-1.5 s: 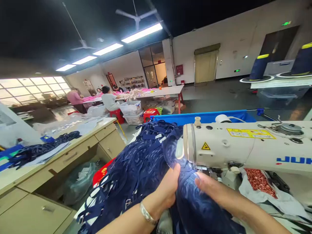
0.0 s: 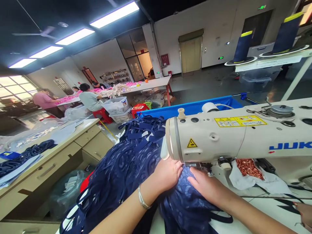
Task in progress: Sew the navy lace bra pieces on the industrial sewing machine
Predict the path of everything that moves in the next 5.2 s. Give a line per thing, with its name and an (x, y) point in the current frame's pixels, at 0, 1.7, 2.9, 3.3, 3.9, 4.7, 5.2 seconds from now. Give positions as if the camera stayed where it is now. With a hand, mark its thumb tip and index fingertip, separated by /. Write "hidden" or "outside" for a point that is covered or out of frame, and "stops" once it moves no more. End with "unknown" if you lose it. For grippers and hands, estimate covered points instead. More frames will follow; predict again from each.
navy lace bra: (185, 198) (171, 192) (171, 192) (171, 192) (167, 193) hidden hidden
navy lace bra: hidden hidden outside outside (104, 210) (177, 198) (185, 199)

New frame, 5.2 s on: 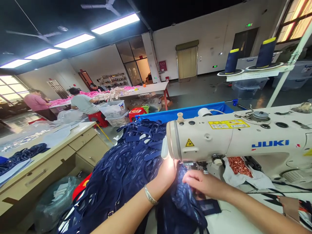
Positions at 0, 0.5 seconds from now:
left hand: (179, 156)/(183, 154) (186, 172)/(186, 165)
right hand: (186, 179)/(184, 184) (190, 170)/(185, 170)

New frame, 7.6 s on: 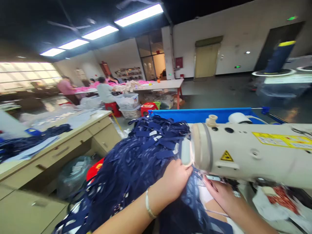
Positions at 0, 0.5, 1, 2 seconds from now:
navy lace bra: (188, 201) (180, 182) (175, 166) (176, 176)
pile of navy lace bras: (132, 166) (140, 168) (149, 156) (138, 155)

